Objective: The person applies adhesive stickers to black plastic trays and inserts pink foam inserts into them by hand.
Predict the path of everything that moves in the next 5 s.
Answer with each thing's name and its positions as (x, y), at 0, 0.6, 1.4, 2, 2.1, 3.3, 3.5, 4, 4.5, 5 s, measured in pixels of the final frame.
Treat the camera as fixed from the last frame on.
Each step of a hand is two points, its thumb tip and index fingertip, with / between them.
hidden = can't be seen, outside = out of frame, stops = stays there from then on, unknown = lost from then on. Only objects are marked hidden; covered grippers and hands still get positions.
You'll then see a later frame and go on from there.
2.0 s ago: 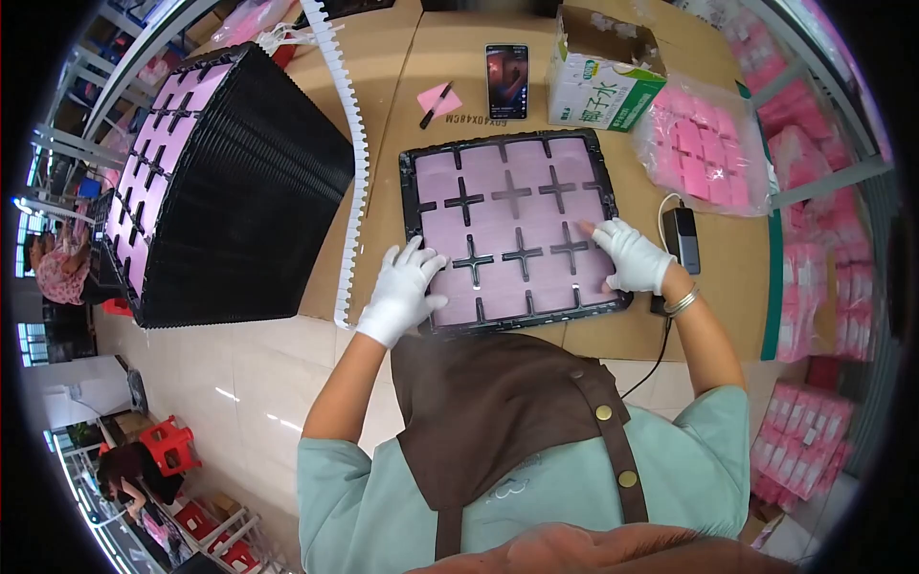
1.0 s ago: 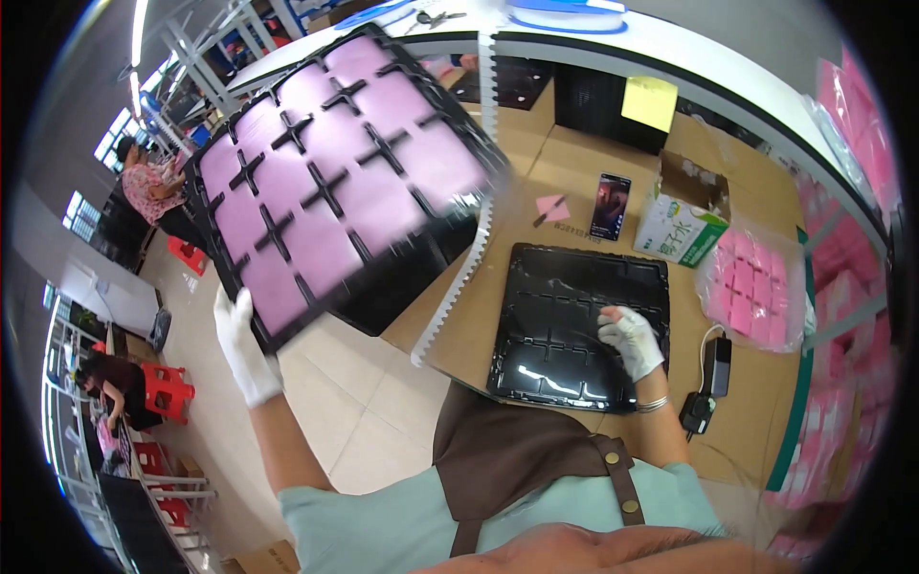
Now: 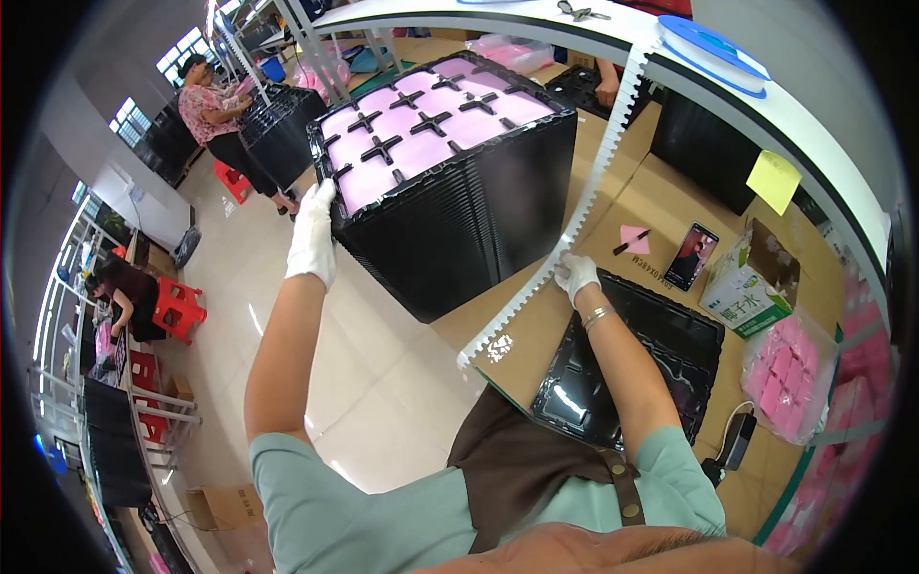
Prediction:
long white sticker strip: (582, 222) (571, 219) (584, 217) (580, 203) (580, 200) (580, 213) (575, 216) (597, 217) (595, 207) (616, 214)
small white sticker: hidden hidden (539, 336) (599, 308) (606, 304) (610, 297) stops
small white sticker: hidden hidden hidden hidden hidden hidden hidden (574, 343) (697, 344) (705, 333)
left hand: (327, 182)/(331, 177) (496, 310)/(487, 287) (535, 290)/(537, 292) (520, 297)/(525, 298) (522, 299)/(529, 300) (528, 300)/(533, 300) (538, 305)/(542, 306) (565, 316)/(570, 316) (566, 312)/(571, 313) (587, 320)/(592, 324)
right hand: (561, 253)/(569, 251) (547, 259)/(549, 259) (533, 346)/(534, 340) (604, 307)/(612, 297) (607, 308)/(615, 294) (569, 391)/(574, 388) (570, 388)/(579, 384) (569, 350)/(570, 347) (695, 343)/(702, 343) (647, 339)/(654, 337)

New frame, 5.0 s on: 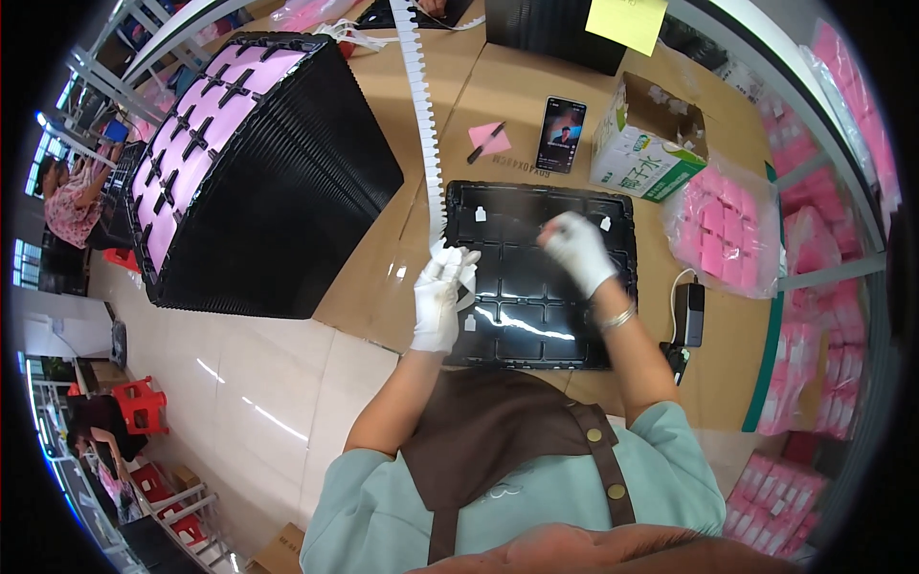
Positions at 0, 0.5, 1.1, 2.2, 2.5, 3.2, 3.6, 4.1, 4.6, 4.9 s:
long white sticker strip: (427, 129) (418, 138) (395, 151) (397, 152) (398, 156) (401, 142) (399, 141) (400, 144) (410, 136) (407, 139)
small white sticker: hidden (481, 288) (600, 328) (604, 323) (603, 324) hidden hidden hidden hidden hidden
left hand: (454, 253)/(465, 252) (470, 263)/(478, 258) (413, 282)/(415, 275) (413, 284)/(416, 279) (411, 285)/(415, 280) (406, 290)/(412, 286) (406, 291)/(412, 287) (412, 292)/(416, 288) (423, 296)/(427, 291) (426, 297)/(430, 292)
right hand: (541, 243)/(550, 237) (493, 292)/(496, 290) (604, 325)/(615, 318) (610, 321)/(611, 320) (616, 323)/(617, 324) (610, 215)/(611, 213) (610, 217)/(613, 214) (613, 216)/(612, 218) (498, 213)/(495, 209) (494, 214)/(493, 209)

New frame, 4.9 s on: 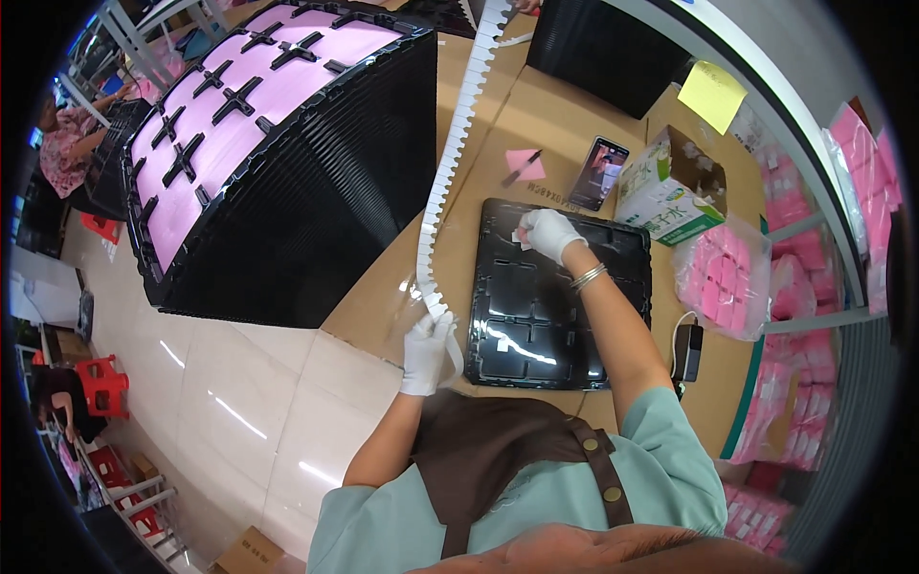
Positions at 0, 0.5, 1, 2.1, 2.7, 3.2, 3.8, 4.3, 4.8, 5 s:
pink foam insert sheet: hidden hidden hidden hidden (727, 271) (720, 272) (712, 319) (622, 272) (570, 291) (573, 296)
long white sticker strip: (452, 151) (449, 157) (437, 185) (439, 200) (467, 143) (543, 169) stops
small white sticker: (503, 343) (503, 343) (504, 342) (513, 359) hidden hidden hidden hidden hidden hidden
left hand: (447, 317)/(449, 311) (449, 318)/(451, 311) (449, 316)/(451, 308) (451, 316)/(454, 310) (372, 326)/(356, 317) (480, 298)/(471, 281) (704, 294)/(697, 303) (563, 256)/(555, 248) (511, 303)/(507, 299) (509, 303)/(500, 301)
right hand: (523, 240)/(521, 234) (520, 231)/(523, 229) (520, 333)/(518, 334) (523, 343)/(524, 343) (724, 201)/(723, 198) (690, 286)/(689, 281) (708, 333)/(711, 327) (654, 288)/(645, 275) (618, 300)/(617, 302) (620, 304)/(618, 306)

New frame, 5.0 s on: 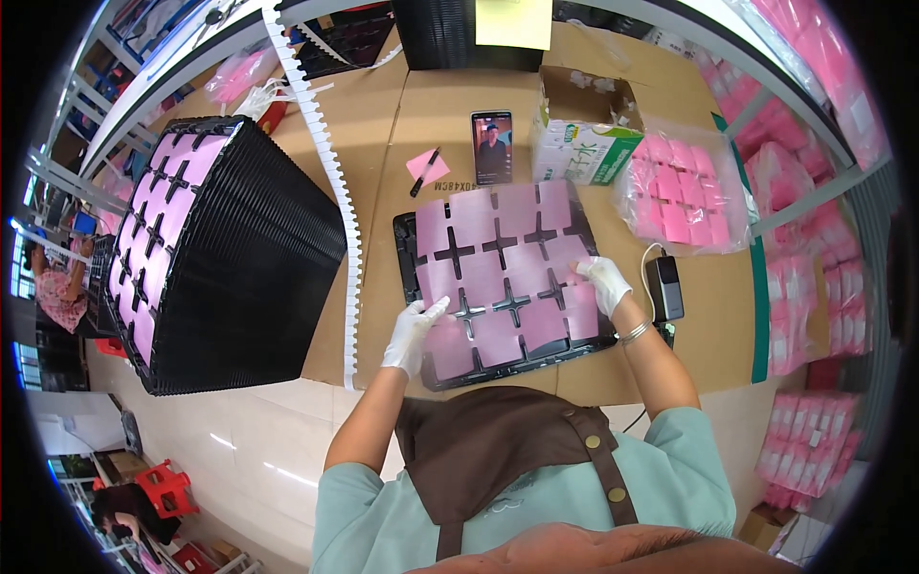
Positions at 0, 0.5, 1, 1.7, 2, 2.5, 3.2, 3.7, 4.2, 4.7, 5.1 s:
black plastic tray: (504, 284) (505, 281) (506, 282) (504, 283) (504, 283) (504, 283) (504, 283) (504, 283) (504, 283) (507, 279) (414, 286)
pink foam insert sheet: (505, 276) (506, 281) (506, 281) (506, 282) (505, 280) (503, 282) (505, 282) (503, 286) (503, 284) (507, 278) (414, 289)
left hand: (446, 304)/(444, 304) (448, 352)/(404, 317) (444, 352)/(411, 322) (468, 302)/(451, 275) (490, 265)/(471, 232) (460, 264)/(442, 234) (456, 320)/(441, 306) (447, 357)/(428, 307) (448, 351)/(427, 310) (431, 347)/(412, 332) (330, 416)/(295, 387)
right hand: (570, 264)/(570, 267) (592, 286)/(599, 269) (598, 299)/(612, 272) (564, 227)/(567, 213) (545, 215)/(543, 204) (548, 204)/(550, 194) (567, 284)/(570, 270) (596, 322)/(571, 273) (588, 325)/(570, 269) (614, 267)/(609, 287) (636, 263)/(618, 265)

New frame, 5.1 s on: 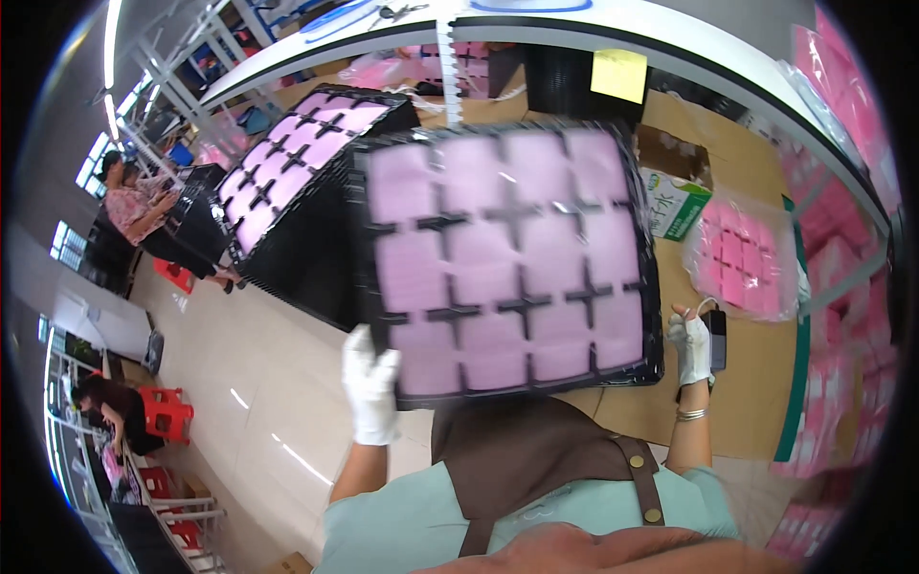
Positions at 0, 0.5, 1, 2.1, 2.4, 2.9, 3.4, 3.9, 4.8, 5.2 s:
black plastic tray: (505, 261) (294, 161) stops
pink foam insert sheet: (505, 261) (291, 162) stops
long white sticker strip: (449, 79) (449, 79) (449, 79) (443, 194) (447, 191) (450, 191) (452, 187) (448, 197) (484, 185) (463, 186)
small white sticker: hidden hidden hidden (461, 318) (481, 318) (521, 260) stops
small white sticker: hidden hidden hidden hidden hidden hidden (478, 301) (514, 353) stops
small white sticker: hidden hidden hidden hidden hidden hidden hidden hidden (519, 313) (628, 261)
left hand: (394, 354)/(370, 323) (224, 249)/(225, 252) (209, 250)/(193, 252) (460, 289)/(463, 288) (450, 289)/(460, 291) (463, 288)/(469, 289) (466, 280)/(476, 281) (466, 291)/(472, 289) (500, 286)/(509, 284) (510, 294)/(514, 296)
right hand: (689, 308)/(674, 309) (614, 314)/(608, 318) (551, 286)/(549, 281) (470, 319)/(468, 320) (489, 312)/(491, 310) (526, 258)/(531, 247) (488, 307)/(491, 301) (522, 358)/(524, 351) (531, 312)/(535, 310) (630, 261)/(638, 256)

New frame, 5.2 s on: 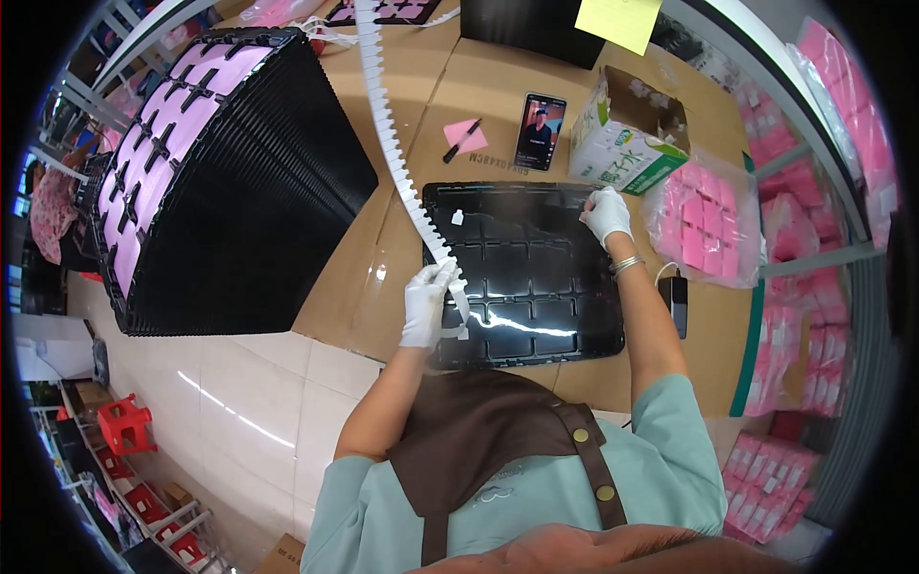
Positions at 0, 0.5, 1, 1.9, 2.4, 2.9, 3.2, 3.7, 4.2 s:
long white sticker strip: (388, 141) (381, 148) (410, 110) (387, 106) (387, 111) (387, 112) (387, 115) (382, 108) (384, 151)
small white sticker: hidden hidden (526, 291) (592, 314) (590, 317) (590, 317) (590, 319) hidden hidden
left hand: (451, 265)/(454, 265) (454, 262)/(461, 260) (458, 269)/(465, 269) (441, 283)/(446, 282) (441, 284)/(446, 286) (442, 286)/(448, 288) (442, 286)/(447, 288) (445, 292)/(447, 295) (429, 279)/(426, 275)
right hand: (584, 216)/(593, 211) (485, 275)/(487, 267) (536, 294)/(539, 293) (600, 317)/(598, 305) (605, 319)/(597, 313) (600, 315)/(601, 314) (603, 320)/(601, 321) (587, 217)/(589, 209) (555, 202)/(556, 195)

